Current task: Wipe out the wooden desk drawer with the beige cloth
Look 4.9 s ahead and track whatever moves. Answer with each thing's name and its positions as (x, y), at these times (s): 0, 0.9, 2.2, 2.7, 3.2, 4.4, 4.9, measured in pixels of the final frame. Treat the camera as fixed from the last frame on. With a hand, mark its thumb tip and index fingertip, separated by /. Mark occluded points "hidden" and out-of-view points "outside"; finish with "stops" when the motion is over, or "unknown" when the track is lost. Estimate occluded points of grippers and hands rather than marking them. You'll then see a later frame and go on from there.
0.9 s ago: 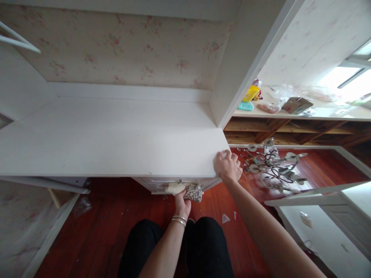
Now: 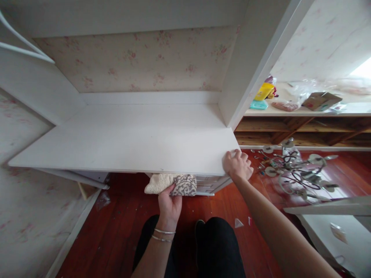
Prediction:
beige cloth with dark pattern: (171, 185) (204, 189) hidden hidden (170, 186) (167, 146) (166, 147)
left hand: (175, 184)/(171, 176) (204, 188)/(202, 185) unknown

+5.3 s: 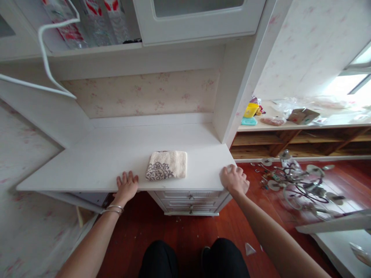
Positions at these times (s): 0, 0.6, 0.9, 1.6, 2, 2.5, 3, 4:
left hand: (135, 183)/(137, 178) (136, 179)/(133, 173) (136, 181)/(134, 176) (135, 182)/(137, 179) (132, 183)/(129, 178) (193, 209)/(194, 199) (192, 204)/(195, 199) (194, 212)/(196, 212)
right hand: (226, 167)/(231, 168) (227, 168)/(232, 167) (226, 169)/(231, 168) (233, 176)/(235, 168) (228, 188)/(226, 183) (224, 191)/(228, 180) stops

